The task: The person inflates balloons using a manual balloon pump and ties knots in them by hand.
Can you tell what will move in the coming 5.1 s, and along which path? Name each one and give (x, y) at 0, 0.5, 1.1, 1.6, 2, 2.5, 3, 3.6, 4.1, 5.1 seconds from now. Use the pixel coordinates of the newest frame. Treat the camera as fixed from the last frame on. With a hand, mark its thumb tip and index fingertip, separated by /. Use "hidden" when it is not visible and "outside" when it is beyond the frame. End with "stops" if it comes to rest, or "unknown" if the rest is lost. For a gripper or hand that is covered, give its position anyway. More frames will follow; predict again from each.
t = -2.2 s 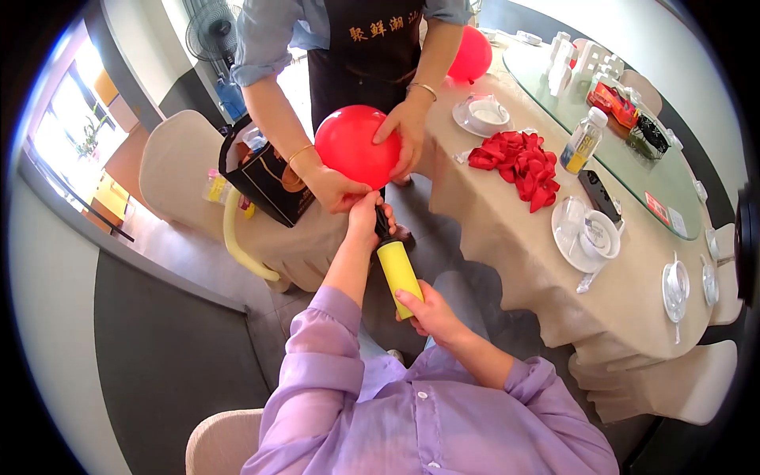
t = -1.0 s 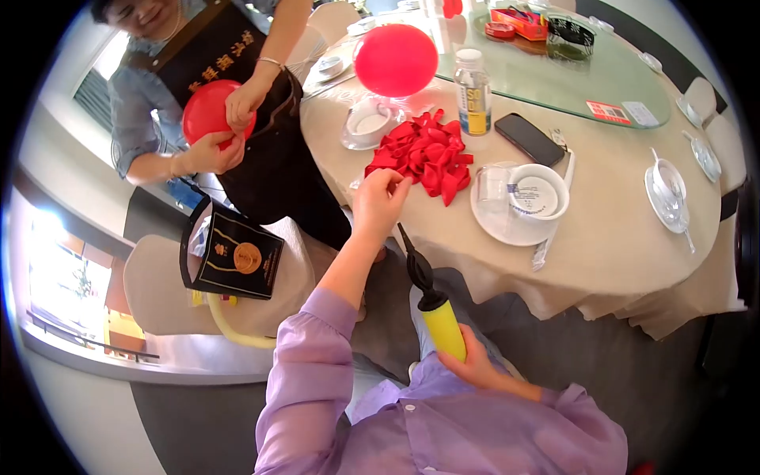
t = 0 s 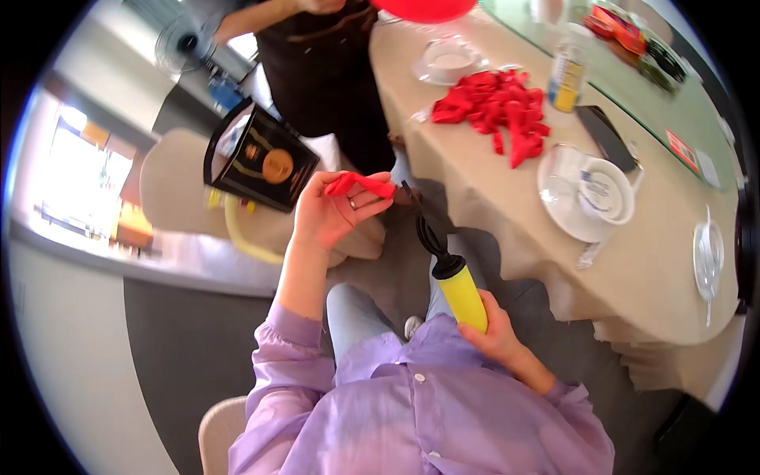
yellow and black balloon pump: (460, 291) (421, 310) (418, 301) (399, 318) (392, 328) (378, 322) (410, 342) (421, 337) (408, 307) (428, 340)
red balloon: (359, 184) (306, 222) (331, 218) (337, 249) (319, 265) (317, 251) (321, 261) (375, 289) (381, 285) (394, 287)
left hand: (337, 172)/(362, 178) (288, 214)/(307, 215) (282, 234)/(341, 210) (347, 261)/(358, 247) (343, 260)/(362, 271) (322, 258)/(337, 265) (336, 256)/(344, 263) (389, 284)/(391, 288) (398, 280)/(399, 283) (409, 284)/(410, 287)
right hand: (461, 326)/(473, 292) (428, 341)/(435, 305) (424, 334)/(430, 304) (412, 349)/(417, 322) (407, 358)/(411, 329) (391, 342)/(393, 336) (414, 357)/(415, 357) (402, 339)/(406, 347) (391, 306)/(397, 319) (396, 335)/(399, 348)

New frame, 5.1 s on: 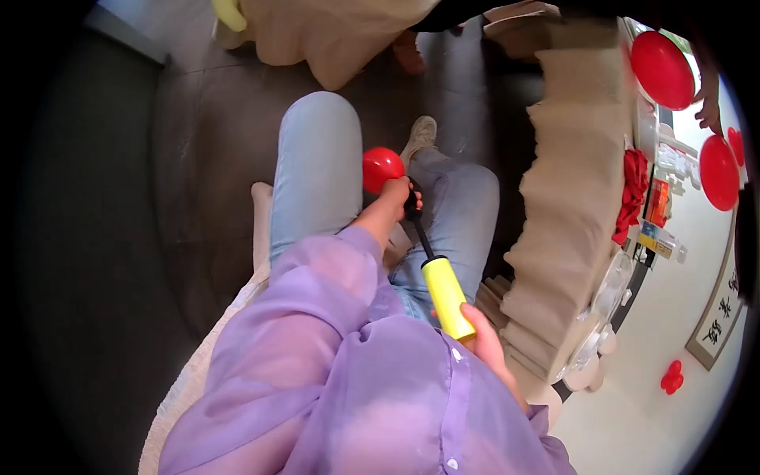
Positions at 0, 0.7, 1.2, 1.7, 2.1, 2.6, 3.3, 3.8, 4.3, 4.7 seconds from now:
yellow and black balloon pump: (445, 292) (435, 283) (438, 281) (412, 228) (412, 226) (427, 271) (418, 235) (438, 288) (427, 250) (423, 242)
red balloon: (382, 169) (395, 164) (380, 170) (386, 131) (387, 125) (409, 132) (406, 124) (399, 141) (386, 148) (381, 147)
right hand: (462, 296)/(437, 302) (451, 289)/(429, 299) (458, 289)/(434, 293) (424, 232)/(408, 245) (426, 234)/(412, 243) (441, 283)/(421, 284) (432, 245)/(415, 255) (451, 294)/(430, 301) (445, 259)/(427, 269) (440, 252)/(422, 262)

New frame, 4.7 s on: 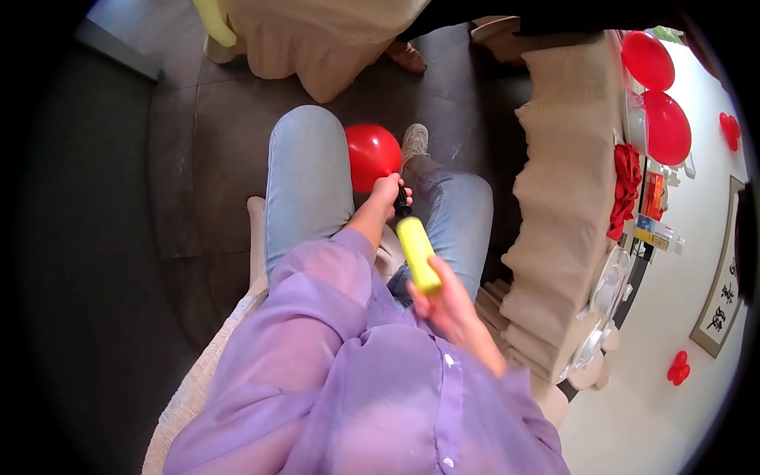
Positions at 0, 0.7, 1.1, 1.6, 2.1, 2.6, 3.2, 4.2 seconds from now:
yellow and black balloon pump: (417, 249) (431, 292) (426, 274) (408, 247) (405, 227) (415, 241) (416, 257) (493, 316)
red balloon: (372, 157) (385, 159) (376, 161) (375, 161) (392, 157) (399, 147) (488, 141) hidden
left hand: (396, 175)/(400, 182) (397, 176)/(400, 184) (394, 173)/(398, 180) (401, 170)/(403, 179) (400, 163)/(401, 171) (408, 169)/(409, 178) (460, 156)/(455, 176) (704, 190)/(688, 176)
right hand: (433, 259)/(416, 269) (446, 289)/(427, 298) (442, 281)/(424, 289) (429, 258)/(413, 269) (430, 237)/(413, 247) (439, 252)/(422, 263) (431, 225)/(418, 220) (531, 279)/(510, 273)

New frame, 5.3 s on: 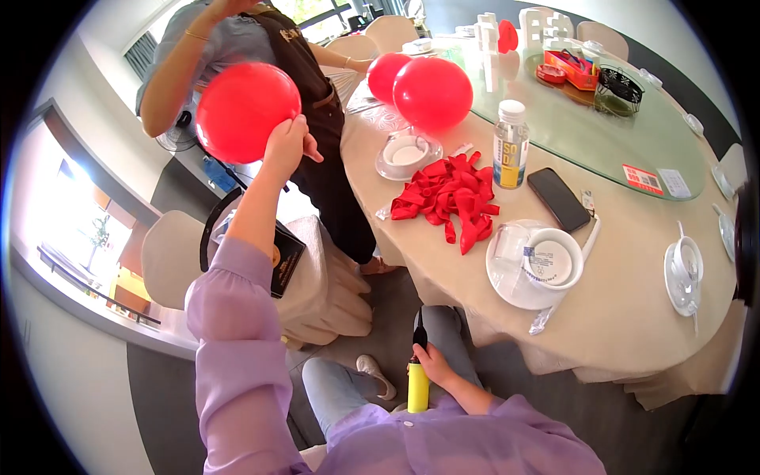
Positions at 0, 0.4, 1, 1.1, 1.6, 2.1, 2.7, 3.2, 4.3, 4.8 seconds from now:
yellow and black balloon pump: (418, 382) (418, 382) (418, 382) (418, 381) (422, 377) (423, 376) (423, 375) (423, 376) (414, 379) (356, 402)
red balloon: (247, 112) (293, 105) (354, 106) (354, 71) (388, 27) (405, 28) (396, 14) (286, 100) stops
red balloon: hidden hidden hidden hidden hidden hidden hidden hidden (333, 268) (324, 360)
left hand: (302, 115)/(307, 135) (298, 114)/(301, 134) (313, 114)/(316, 131) (314, 104)/(317, 121) (350, 50)/(351, 68) (352, 65)/(355, 79) (346, 61)/(356, 65) (388, 175)/(382, 179) (324, 262)/(327, 257) (316, 357)/(325, 352)
right hand: (414, 346)/(415, 352) (415, 347)/(416, 353) (416, 346)/(415, 355) (416, 346)/(416, 354) (423, 342)/(422, 350) (423, 342)/(422, 349) (424, 342)/(423, 349) (422, 340)/(421, 347) (413, 340)/(412, 349) (335, 374)/(342, 373)

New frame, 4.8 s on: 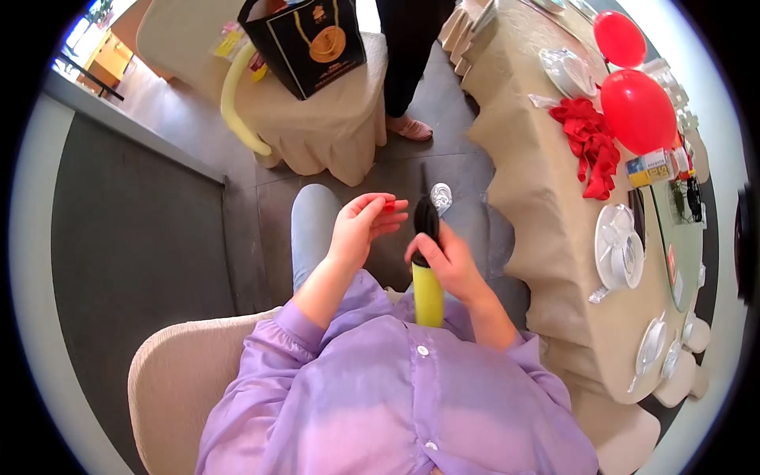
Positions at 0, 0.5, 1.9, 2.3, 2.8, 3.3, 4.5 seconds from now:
yellow and black balloon pump: (427, 287) (416, 297) (416, 298) (421, 296) (424, 296) (420, 295) (408, 277)
red balloon: (388, 207) (365, 194) (369, 191) (383, 190) (387, 191) (379, 191) (355, 158)
left hand: (381, 198)/(392, 197) (362, 189)/(371, 187) (389, 192)/(395, 221) (386, 197)/(411, 205) (396, 208)/(411, 212) (393, 200)/(400, 215) (378, 170)/(379, 180)
right hand: (420, 238)/(417, 238) (390, 251)/(406, 261) (393, 255)/(400, 263) (401, 250)/(402, 254) (405, 250)/(411, 256) (398, 243)/(393, 242) (416, 279)/(407, 288)

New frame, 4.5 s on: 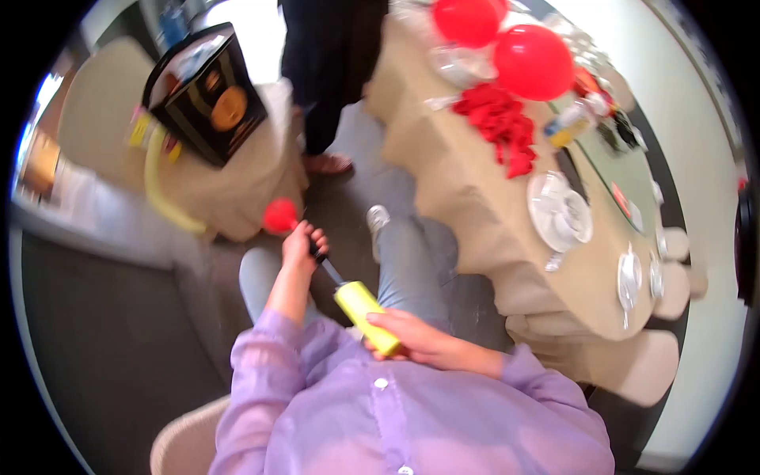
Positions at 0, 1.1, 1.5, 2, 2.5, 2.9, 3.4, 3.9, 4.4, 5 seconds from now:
yellow and black balloon pump: (363, 313) (380, 328) (395, 336) (386, 328) (363, 311) (373, 317) (360, 306) (351, 305) (354, 306) (380, 335)
red balloon: (280, 216) (321, 260) (322, 261) (322, 264) (317, 258) (316, 261) (314, 255) (312, 243) (307, 246) (313, 254)
left hand: (305, 220)/(308, 229) (339, 267)/(343, 269) (346, 268)/(348, 271) (341, 268)/(344, 272) (339, 263)/(341, 267) (338, 266)/(340, 269) (335, 263)/(338, 266) (337, 257)/(340, 261) stops
right hand: (369, 315)/(365, 325) (360, 327)/(363, 337) (375, 334)/(380, 344) (367, 326)/(370, 334) (348, 310)/(355, 317) (355, 315)/(358, 322) (346, 304)/(350, 311) (339, 303)/(343, 311) (341, 305)/(342, 313) (361, 332)/(364, 337)

